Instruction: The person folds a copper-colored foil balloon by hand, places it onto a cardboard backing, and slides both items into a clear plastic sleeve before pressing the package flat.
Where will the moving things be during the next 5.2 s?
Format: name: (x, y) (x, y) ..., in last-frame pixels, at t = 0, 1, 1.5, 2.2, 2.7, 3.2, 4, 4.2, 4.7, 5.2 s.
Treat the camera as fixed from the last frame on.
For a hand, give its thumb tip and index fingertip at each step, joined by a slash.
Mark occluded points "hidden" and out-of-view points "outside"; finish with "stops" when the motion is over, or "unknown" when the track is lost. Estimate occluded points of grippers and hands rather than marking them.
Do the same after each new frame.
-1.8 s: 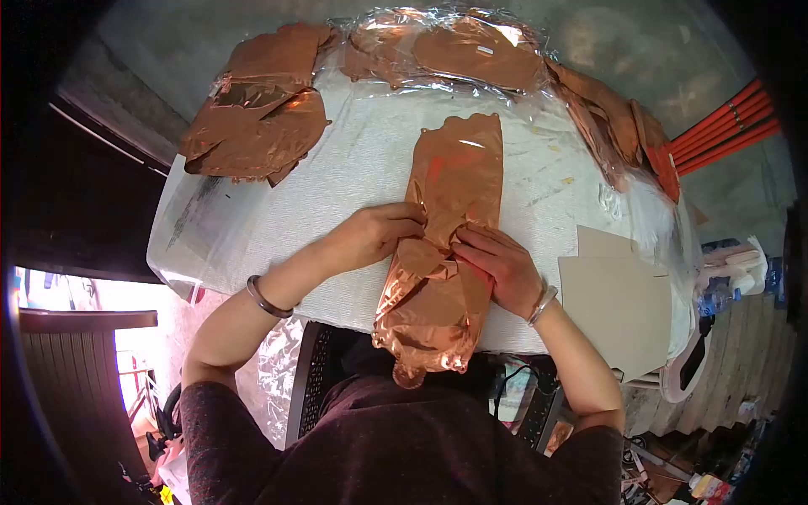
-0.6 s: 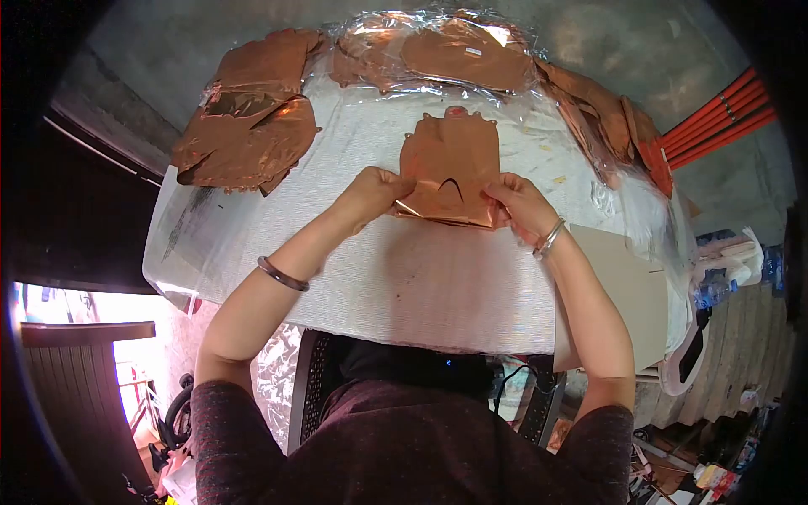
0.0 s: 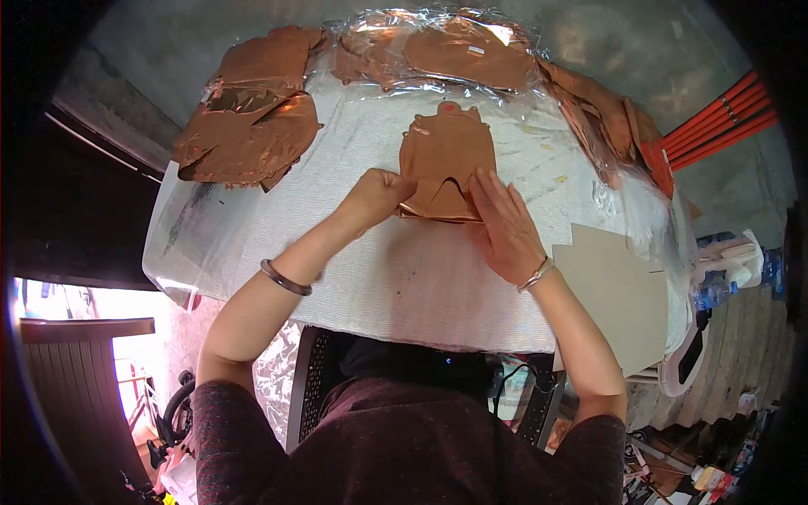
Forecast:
copper foil balloon: (448, 164) (448, 170) (447, 168) (443, 166) (438, 165) (437, 166) (443, 166) (443, 166) (453, 155) (466, 190)
left hand: (417, 182)/(416, 204) (408, 236)/(418, 209) (439, 214)/(430, 172) (441, 217)/(430, 169) (431, 216)/(429, 169) (422, 230)/(430, 192) (420, 226)/(431, 193) (419, 227)/(429, 192) (379, 158)/(382, 137) (404, 195)/(416, 190)
right hand: (473, 224)/(476, 178) (457, 240)/(471, 189) (457, 239)/(469, 190) (454, 188)/(472, 149) (455, 197)/(472, 155) (454, 193)/(467, 153) (499, 186)/(497, 189) (485, 174)/(487, 184) (480, 163)/(478, 164) (496, 208)/(494, 214)

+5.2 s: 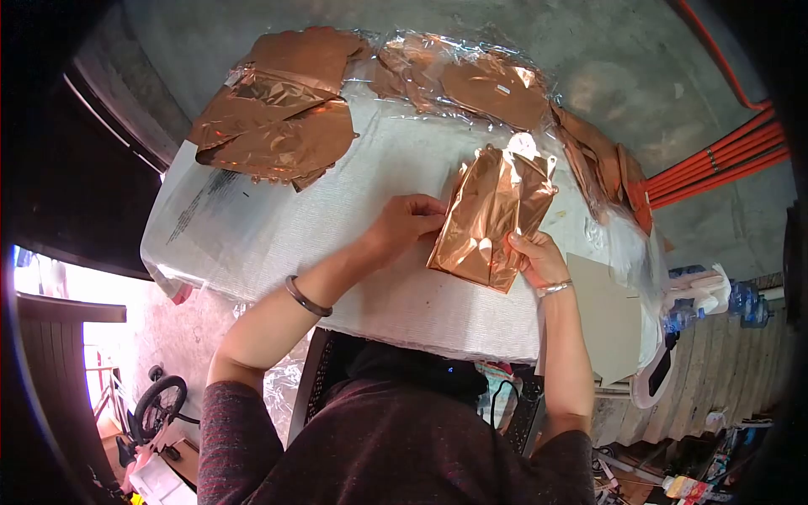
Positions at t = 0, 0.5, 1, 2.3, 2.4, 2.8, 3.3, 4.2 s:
copper foil balloon: (492, 217) (489, 211) (489, 208) (458, 270) (459, 270) (455, 275) (455, 273) (463, 279)
left hand: (441, 215)/(449, 212) (443, 215)/(445, 214) (447, 205)/(451, 205) (428, 255)/(439, 244) (430, 256)/(441, 244) (432, 256)/(439, 243) (405, 255)/(413, 245) (414, 271)/(428, 260)
right hand: (513, 236)/(510, 240) (505, 233)/(502, 236) (503, 231)/(498, 232) (508, 268)/(492, 251) (517, 275)/(503, 255) (464, 238)/(473, 200) (457, 245)/(470, 204) unknown

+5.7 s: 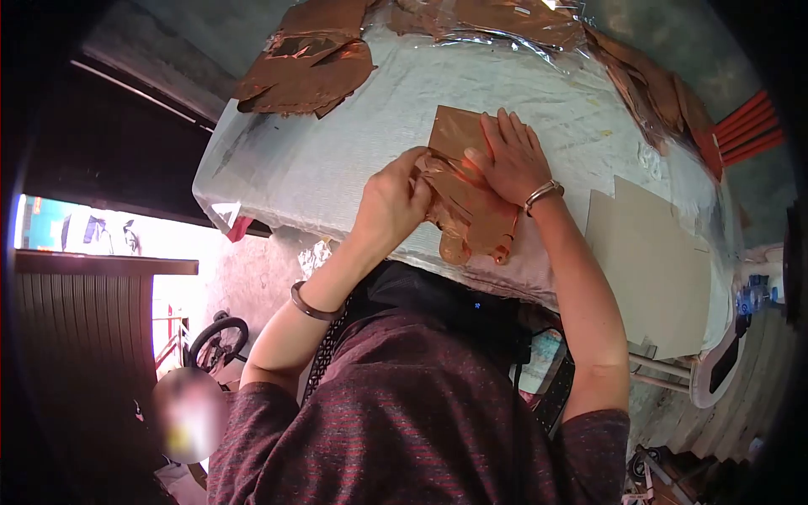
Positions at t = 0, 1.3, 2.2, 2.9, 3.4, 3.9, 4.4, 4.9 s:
left hand: (424, 184)/(422, 155) (449, 180)/(445, 151) (445, 188)/(445, 174) (444, 178)/(455, 141) (438, 177)/(441, 156) (414, 198)/(436, 184) (415, 191)/(441, 183) (413, 186)/(438, 182)

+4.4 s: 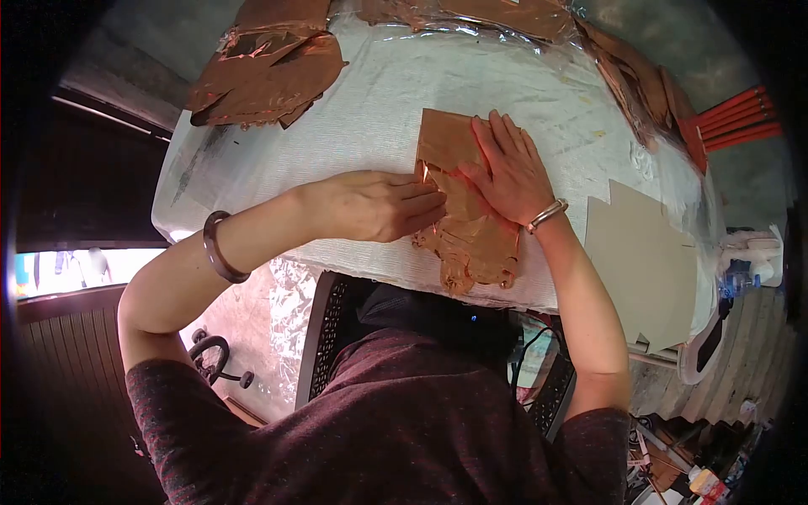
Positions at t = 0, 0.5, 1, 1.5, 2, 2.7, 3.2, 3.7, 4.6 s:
copper foil balloon: (467, 202) (467, 202) (470, 202) (468, 198) (468, 190) (471, 181) (476, 176) (473, 158) (473, 156)
left hand: (409, 216)/(438, 205) (406, 210)/(434, 203) (417, 212)/(442, 200) (420, 212)/(438, 198) (423, 201)/(434, 192) (423, 190)/(434, 179) (420, 191)/(441, 167) (428, 193)/(445, 167) (433, 167)/(426, 172)

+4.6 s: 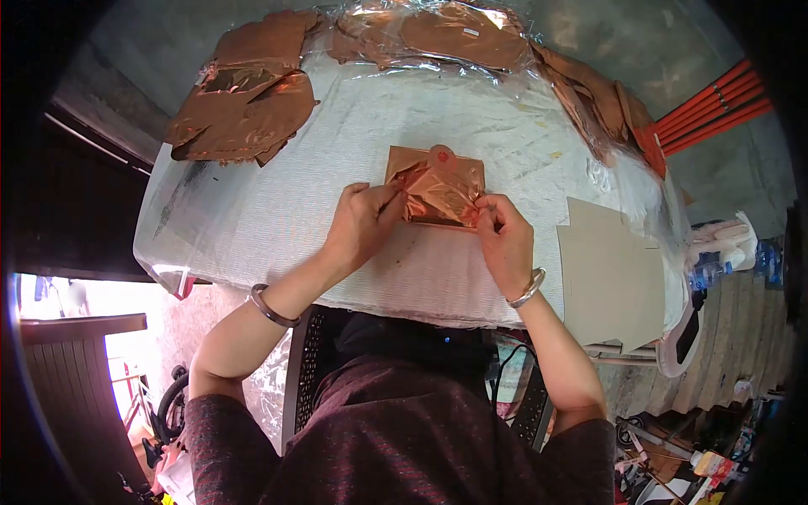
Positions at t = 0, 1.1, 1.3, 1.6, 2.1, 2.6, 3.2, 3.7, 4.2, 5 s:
left hand: (400, 200)/(394, 205) (404, 203)/(388, 212) (404, 202)/(392, 210) (406, 206)/(399, 210) (401, 196)/(389, 198) (397, 204)/(374, 208) (426, 254)/(432, 217) (427, 277)/(434, 218) (423, 229)/(424, 203) (418, 201)/(428, 165)
right hand: (487, 212)/(481, 206) (440, 240)/(446, 193) (438, 242)/(446, 192) unknown

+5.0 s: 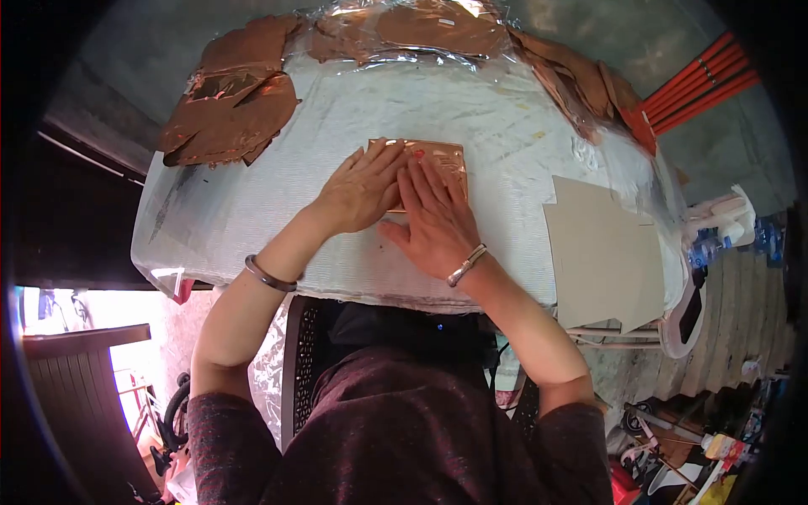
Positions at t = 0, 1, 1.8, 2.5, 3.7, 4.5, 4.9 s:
copper foil balloon: (418, 174) (416, 176) (417, 173) (435, 171) (460, 376) (432, 372) (430, 371)
left hand: (398, 188)/(407, 152) (398, 187)/(406, 151) (399, 187)/(408, 150) (337, 199)/(372, 171) (389, 381)/(410, 373) (409, 359)/(420, 342) (412, 375)/(417, 366)
right hand: (383, 224)/(408, 164) (436, 210)/(461, 167) (451, 186)/(462, 189) (477, 187)/(474, 189) (570, 364)/(460, 344) (463, 383)/(455, 347) (457, 369)/(444, 340)

